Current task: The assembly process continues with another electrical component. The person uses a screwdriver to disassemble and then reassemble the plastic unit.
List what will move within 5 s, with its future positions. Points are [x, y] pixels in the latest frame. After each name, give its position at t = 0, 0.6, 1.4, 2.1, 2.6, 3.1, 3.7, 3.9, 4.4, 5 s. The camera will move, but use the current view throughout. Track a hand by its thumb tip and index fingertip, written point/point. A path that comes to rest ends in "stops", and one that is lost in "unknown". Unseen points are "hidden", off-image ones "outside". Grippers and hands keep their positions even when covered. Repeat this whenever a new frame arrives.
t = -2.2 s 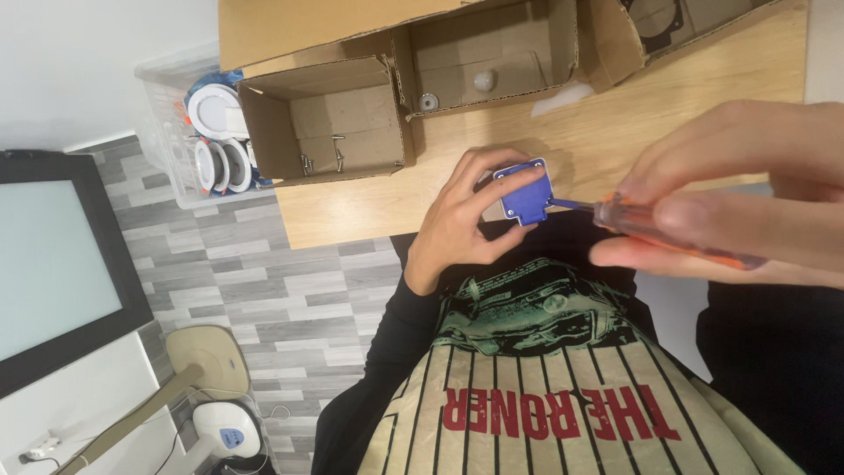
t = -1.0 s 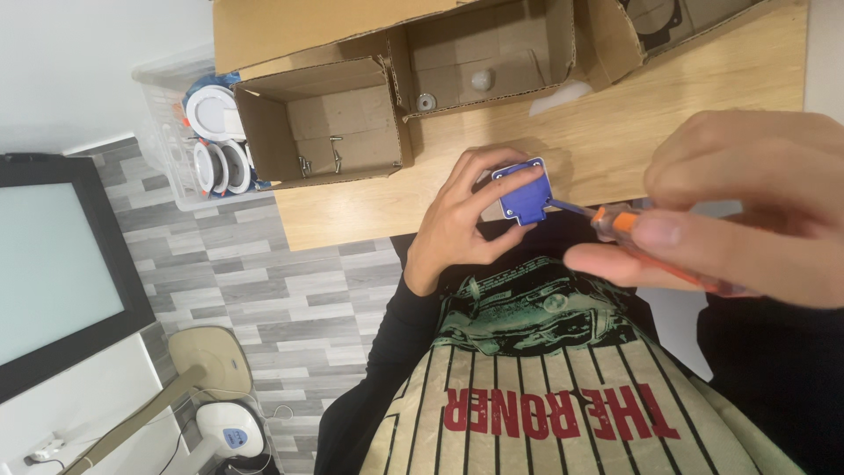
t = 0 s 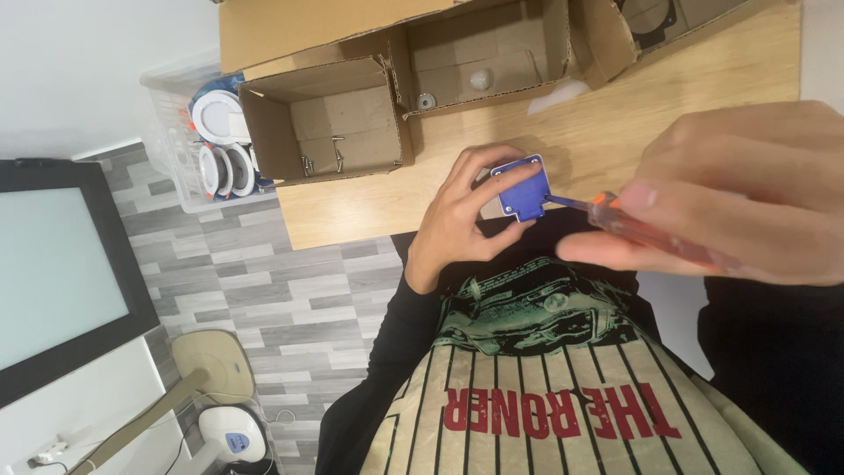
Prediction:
orange-handled screwdriver: [620, 219] [609, 207] [591, 175] [575, 137] [630, 84] [669, 47] [588, 118] [587, 128] stops
assembled blue and white socket: [521, 189] [518, 184] [515, 181] [523, 215] [519, 205] [511, 191] [509, 179] [515, 193] [510, 193] [513, 187]
left hand: [531, 214]/[535, 167] [533, 212]/[532, 163] [531, 207]/[531, 158] [532, 240]/[536, 192] [536, 229]/[530, 181] [541, 239]/[504, 155] [518, 220]/[494, 158] [517, 224]/[503, 178] [521, 224]/[489, 152] [516, 223]/[499, 173]
right hand: [578, 257]/[678, 238] [654, 236]/[606, 213] [656, 190]/[586, 180] [554, 254]/[597, 158] unknown

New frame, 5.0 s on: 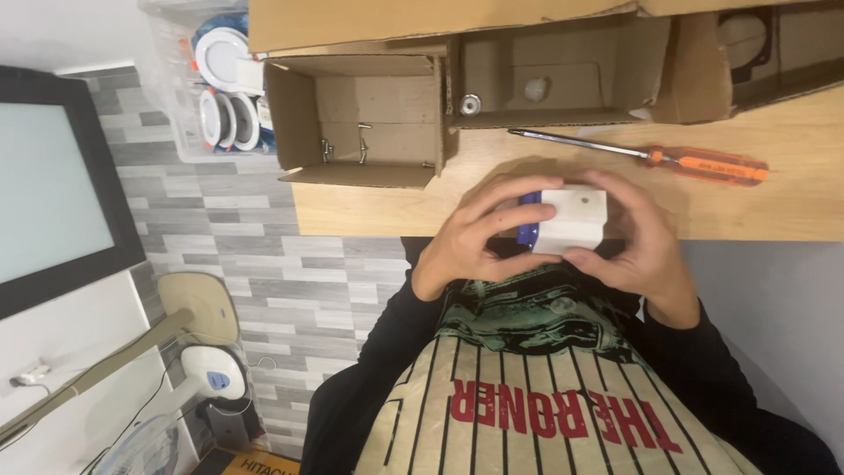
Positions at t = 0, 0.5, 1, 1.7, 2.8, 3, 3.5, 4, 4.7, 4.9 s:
assembled blue and white socket: [563, 220] [569, 218] [555, 217] [561, 207] [281, 297] [239, 247] [217, 158] [224, 105] hidden hidden
left hand: [560, 259]/[558, 212] [567, 239]/[561, 190] [543, 243]/[534, 223] [565, 242]/[562, 196] [251, 302]/[277, 259] [198, 258]/[220, 212] [183, 166]/[194, 142] [199, 104]/[208, 98] [158, 43]/[159, 27] [81, 47]/[78, 22]
right hand: [568, 254]/[600, 175] [549, 237]/[598, 189] [573, 251]/[580, 184] [572, 242]/[590, 232] [542, 259]/[531, 255] [549, 255]/[538, 250] [554, 239]/[547, 237] [549, 237]/[545, 235] [545, 243]/[535, 240] [549, 245]/[538, 240]

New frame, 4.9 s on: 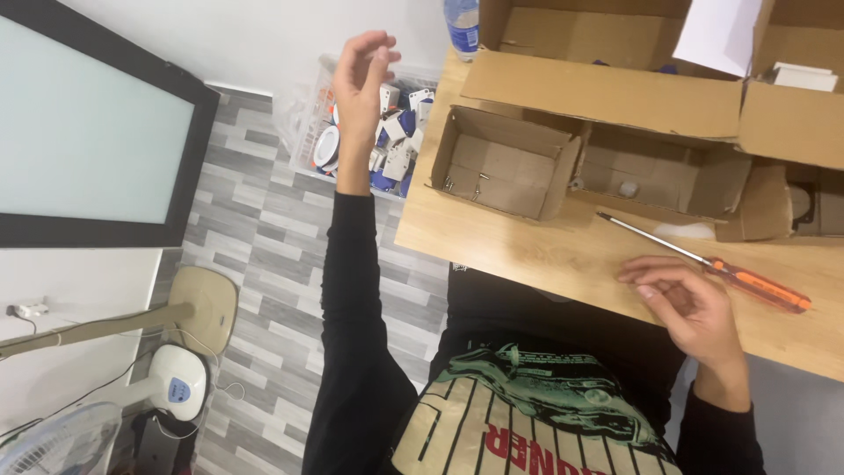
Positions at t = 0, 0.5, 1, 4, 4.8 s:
blue socket front with lid: hidden hidden hidden [634, 281] [649, 270]
black rubber gasket: [799, 206] [799, 206] [799, 206] hidden [654, 302]
left hand: [382, 51]/[385, 38] [626, 93]/[622, 28] [604, 72]/[571, 67] [646, 317]/[643, 255] [631, 324]/[638, 291]
right hand: [641, 293]/[634, 285] [646, 294]/[637, 289] [653, 291]/[646, 288] outside/[835, 233] [650, 331]/[653, 321]

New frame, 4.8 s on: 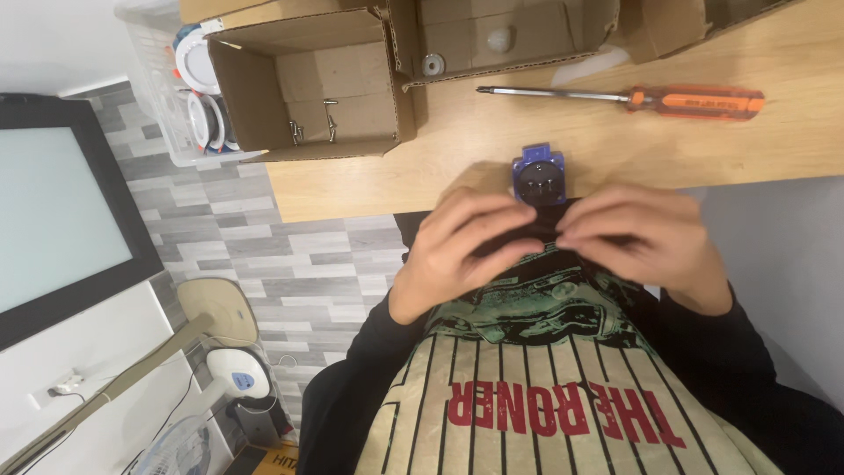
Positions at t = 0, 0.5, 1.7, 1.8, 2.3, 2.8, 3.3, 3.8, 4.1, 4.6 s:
black rubber gasket: [543, 230] [537, 251] [543, 177] stops
left hand: [538, 250]/[528, 214] [521, 259]/[517, 251] [524, 211]/[522, 200] [525, 211]/[523, 199] [525, 205]/[522, 197] [525, 207]/[521, 198] [524, 206]/[521, 199] [518, 203]/[516, 199] [516, 204]/[512, 207] [510, 203]/[509, 208]
right hand: [565, 246]/[564, 236] [558, 262]/[558, 247] [563, 202]/[567, 196] [564, 201]/[567, 195] [563, 201]/[566, 194] [561, 202]/[564, 196] [559, 199]/[565, 192] [570, 192]/[564, 200] stops

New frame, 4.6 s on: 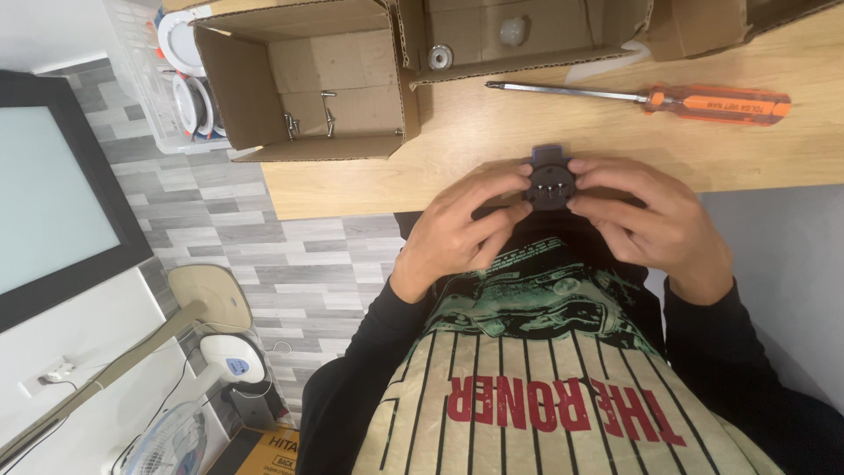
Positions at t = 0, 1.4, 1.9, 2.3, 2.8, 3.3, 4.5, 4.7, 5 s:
blue socket front with lid: [550, 179] [557, 200] [558, 200] [531, 199] [497, 208] [477, 195] [560, 196] stops
black rubber gasket: [550, 183] [558, 199] [558, 200] [533, 199] [498, 208] [481, 195] hidden hidden hidden
white plastic socket housing: hidden hidden hidden hidden [724, 169] [576, 187] [557, 188] stops
left hand: [517, 209]/[517, 213] [568, 225]/[560, 157] [568, 225]/[563, 160] [545, 219]/[531, 166] [523, 236]/[493, 168] [504, 228]/[460, 143] [560, 216]/[557, 164] [565, 220]/[556, 163] [582, 229]/[574, 159]

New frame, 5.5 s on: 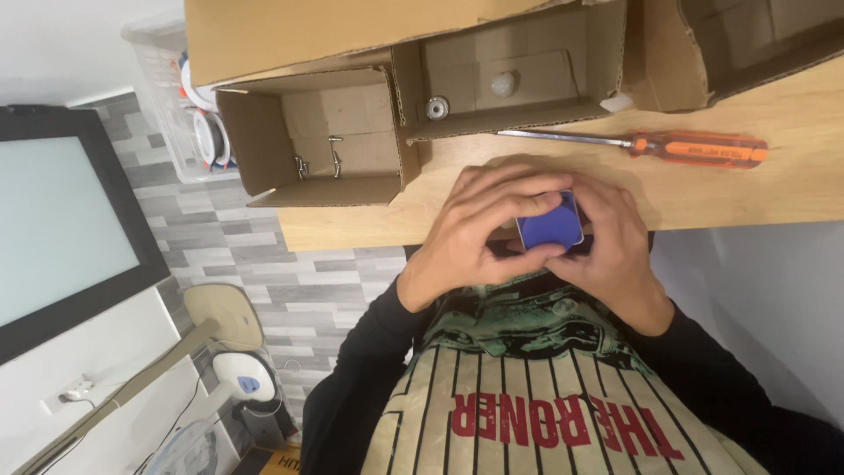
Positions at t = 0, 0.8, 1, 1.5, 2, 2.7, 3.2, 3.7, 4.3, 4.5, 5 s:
blue socket front with lid: [550, 224] [549, 219] [544, 223] [539, 220] [539, 220] [539, 220] [539, 220] [523, 212] [514, 223] [517, 231] [527, 251]
white plastic socket housing: [551, 222] [550, 218] [545, 219] [538, 215] [538, 215] [538, 215] [538, 215] [524, 206] [517, 214] [523, 216] [534, 222]
small white threaded plug: [504, 84] [504, 84] [504, 84] [504, 84] [503, 87] [502, 92] [636, 186] [616, 190] [565, 206] [563, 208] [567, 217]
left hand: [566, 254]/[564, 200] [557, 232]/[573, 201] [549, 222]/[560, 194] [481, 167]/[495, 158] [478, 182]/[492, 175] [481, 169]/[490, 161] [533, 219]/[499, 183] [535, 243]/[512, 188] [512, 241]/[506, 208] [511, 245]/[512, 218] [521, 262]/[522, 243]
right hand: [531, 226]/[567, 184] [532, 218]/[570, 182] [536, 262]/[567, 173] [570, 184]/[573, 133] [485, 104]/[508, 92] [500, 109]/[499, 97] [639, 207]/[656, 182] [618, 210]/[628, 186] [566, 222]/[570, 202] [567, 221]/[569, 204] [567, 230]/[569, 214]

